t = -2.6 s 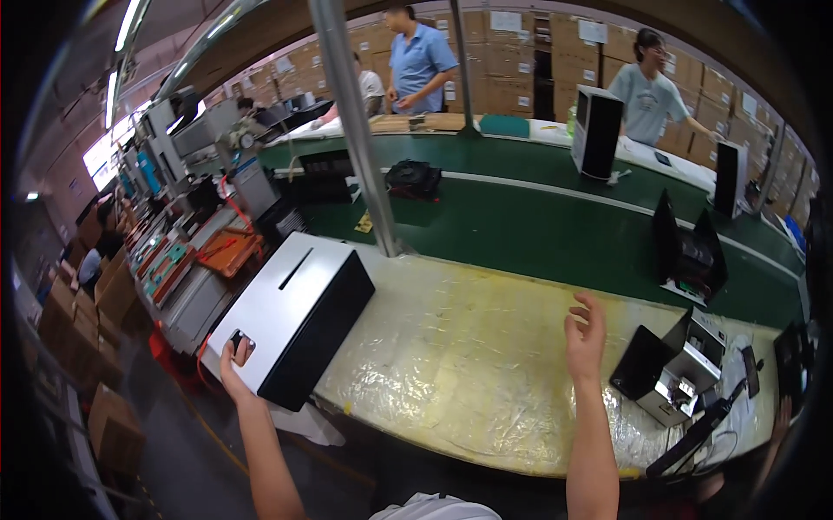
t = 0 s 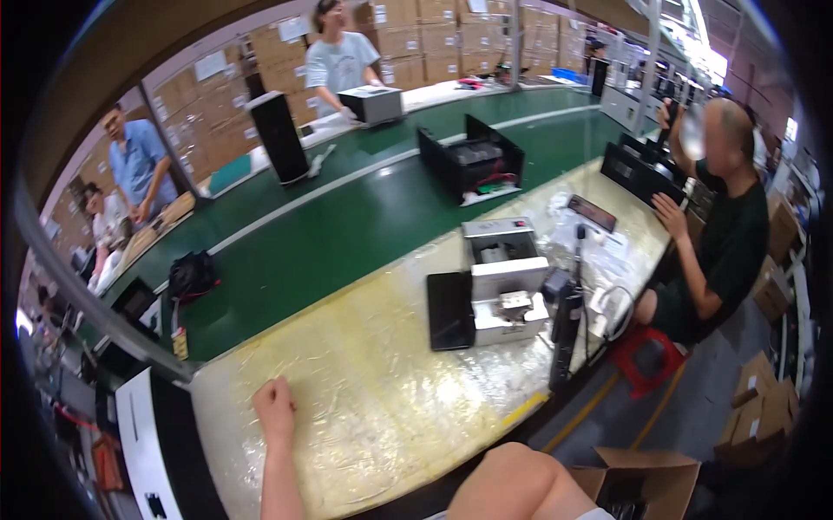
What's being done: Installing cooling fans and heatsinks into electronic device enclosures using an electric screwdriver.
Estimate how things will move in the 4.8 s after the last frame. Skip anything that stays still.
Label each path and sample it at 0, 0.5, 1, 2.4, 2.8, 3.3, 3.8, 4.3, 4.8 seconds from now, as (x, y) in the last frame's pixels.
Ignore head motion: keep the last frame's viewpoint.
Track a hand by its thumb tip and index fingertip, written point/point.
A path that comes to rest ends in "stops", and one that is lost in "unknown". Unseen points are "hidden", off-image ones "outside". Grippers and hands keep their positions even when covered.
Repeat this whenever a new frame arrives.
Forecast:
white and black enclosure shell: (163, 448) (163, 448) (163, 448) (163, 448) (163, 448) (180, 387) (315, 377) stops
black fan and heatsink module with wired circuit board: (108, 398) (108, 398) (108, 398) (190, 231) (318, 198) (425, 176) (109, 187) (94, 327) (304, 365)
left hand: (282, 375)/(289, 400) (334, 350)/(339, 367) (116, 382)/(109, 387) (169, 244)/(161, 233) (171, 477)/(167, 468) (247, 418)/(238, 402) (383, 453)/(368, 443) (380, 419)/(338, 433) (394, 452)/(377, 440)
right hand: outside (377, 315)/(364, 316) (407, 330)/(401, 334) (317, 236)/(266, 135) (401, 218)/(450, 117) (461, 218)/(521, 134) (447, 187)/outside (350, 273)/(191, 4) (348, 377)/(279, 346)

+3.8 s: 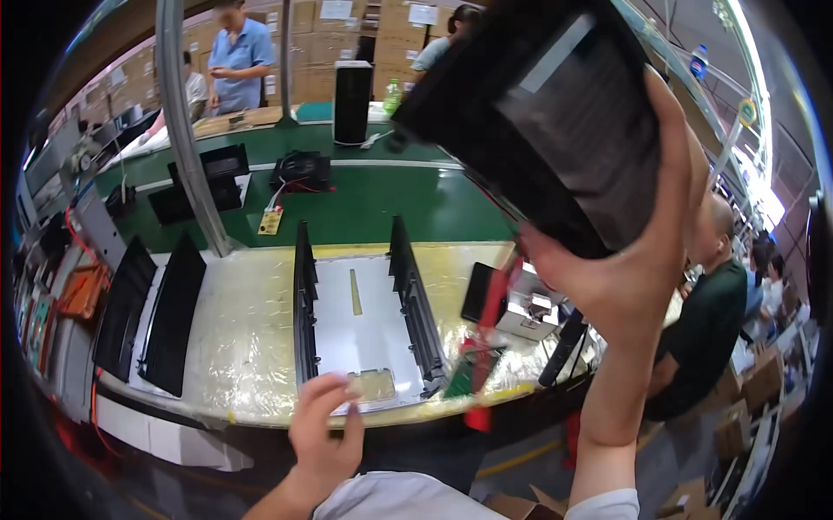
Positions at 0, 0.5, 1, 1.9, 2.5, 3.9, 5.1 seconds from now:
black fan and heatsink module with wired circuit board: (540, 123) (469, 175) (331, 308) (317, 320) stops
black electric screwdriver: (566, 344) (566, 344) (566, 344) (616, 352) (629, 267) (622, 229) (406, 340)
left hand: (370, 413)/(366, 397) (387, 379)/(354, 374) (366, 421)/(358, 403) (366, 447)/(365, 434) (323, 449)/(321, 437) (343, 459)/(340, 447) (383, 445)/(381, 431)
right hand: (555, 215)/(655, 83) (496, 236)/(562, 60) (365, 335)/(318, 281) (652, 322)/(639, 306) (632, 238)/(651, 200) (599, 239)/(598, 220) (368, 352)/(398, 307)

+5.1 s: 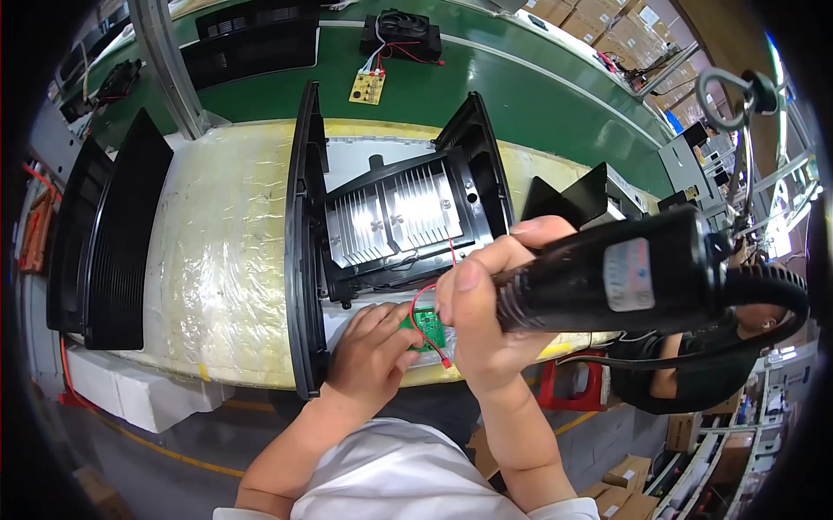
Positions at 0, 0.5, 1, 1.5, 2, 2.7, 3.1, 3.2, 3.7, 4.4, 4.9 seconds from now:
black electric screwdriver: (592, 279) (739, 370) (693, 245) (715, 323) (594, 284) (303, 230) (713, 313) (761, 289) (696, 228) (687, 412) (630, 361)
left hand: (410, 357)/(415, 343) (385, 357)/(386, 346) (373, 343)/(375, 332) (378, 348)/(379, 334) (390, 355)/(405, 332) (330, 346)/(342, 329) (313, 324)/(318, 315) (320, 326)/(324, 317) (316, 331)/(320, 322) (372, 341)/(368, 323) (397, 337)/(388, 317)
right hand: (466, 264)/(522, 223) (676, 305)/(698, 262) (661, 227)/(682, 198) (756, 326)/(734, 343) (479, 260)/(555, 175) (292, 263)/(331, 185) (615, 254)/(602, 256) (714, 256)/(695, 249) (656, 221)/(669, 181) (666, 458)/(747, 371) (527, 347)/(615, 259)

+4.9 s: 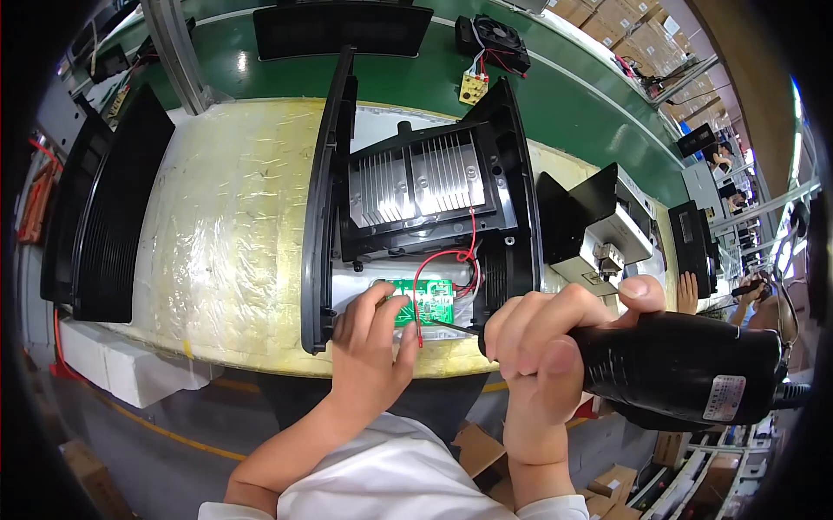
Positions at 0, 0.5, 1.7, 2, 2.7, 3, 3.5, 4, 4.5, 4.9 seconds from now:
white and black enclosure shell: (423, 214) (423, 214) (423, 214) (423, 214) (375, 216) (403, 209) (399, 198) (399, 198) (545, 87) (627, 158)
black fan and heatsink module with wired circuit board: (419, 185) (419, 185) (419, 185) (419, 185) (375, 179) (427, 187) (407, 224) (398, 226) (544, 102) (632, 154)
black electric screwdriver: (644, 364) (635, 350) (541, 263) (713, 338) (653, 265) stops
left hand: (409, 329)/(403, 309) (398, 327)/(395, 313) (374, 337)/(376, 304) (314, 294)/(330, 218) (334, 231)/(361, 112) (373, 241)/(430, 125) (380, 275)/(436, 180) (338, 237)/(348, 132) (476, 157)/(448, 69) (609, 158)/(587, 123)
right hand: (550, 348)/(632, 274) (561, 337)/(620, 254) (418, 289)/(457, 244) (663, 309)/(678, 269) (417, 246)/(454, 192) (464, 239)/(479, 193) (488, 244)/(495, 202) (482, 246)/(480, 212) (618, 152)/(612, 119) (664, 163)/(669, 164)

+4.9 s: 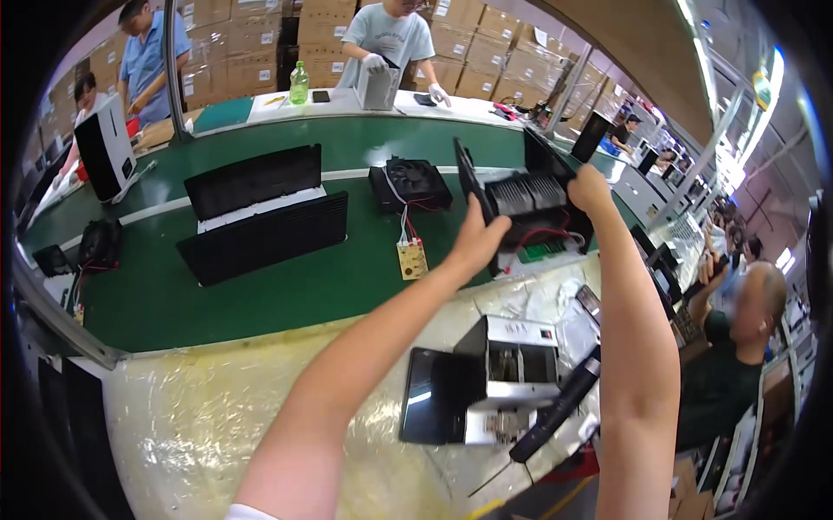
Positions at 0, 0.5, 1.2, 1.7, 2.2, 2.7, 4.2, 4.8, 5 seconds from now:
white and black enclosure shell: (525, 208) (504, 228) (483, 230) stops
black fan and heatsink module with wired circuit board: (527, 201) (509, 225) (482, 227) stops
black fan and heatsink module with wired circuit board: (410, 185) (414, 184) (410, 193) (387, 105) (499, 206) (600, 248) (633, 265) hidden (95, 419)
white and black enclosure shell: (263, 216) (263, 216) (263, 216) (263, 216) (263, 216) (263, 216) (273, 373) (256, 390) (256, 390)
left hand: (506, 218)/(473, 191) (395, 196)/(376, 167) (392, 154)/(371, 161) (304, 112)/(327, 127) (343, 175)/(375, 208) (436, 218)/(470, 270) (192, 352)/(206, 351) (228, 391)/(193, 394) (237, 457)/(210, 451)
right hand: (570, 182)/(576, 179) (547, 211)/(546, 191) (518, 179)/(515, 172) (469, 178)/(485, 147) (379, 243)/(393, 214) (506, 281)/(535, 257) (498, 339)/(670, 194) unknown

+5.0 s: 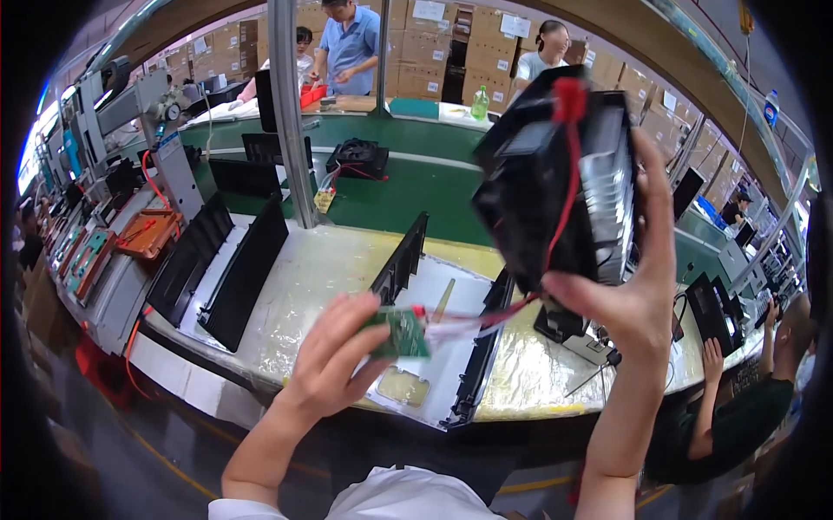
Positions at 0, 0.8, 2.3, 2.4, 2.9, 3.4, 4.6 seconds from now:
black electric screwdriver: (612, 351) (612, 351) (672, 292) (655, 280) (639, 275) (632, 351) (572, 291)
black fan and heatsink module with wired circuit board: (562, 188) (428, 302) (410, 289) stops
left hand: (380, 356)/(381, 333) (410, 401)/(429, 382) (400, 395)/(412, 377) unknown
right hand: (553, 275)/(633, 138) (452, 322)/(425, 270) (651, 292)/(684, 248) (625, 282)/(655, 246) (612, 274)/(623, 270) (571, 319)/(561, 345) (493, 297)/(525, 261)

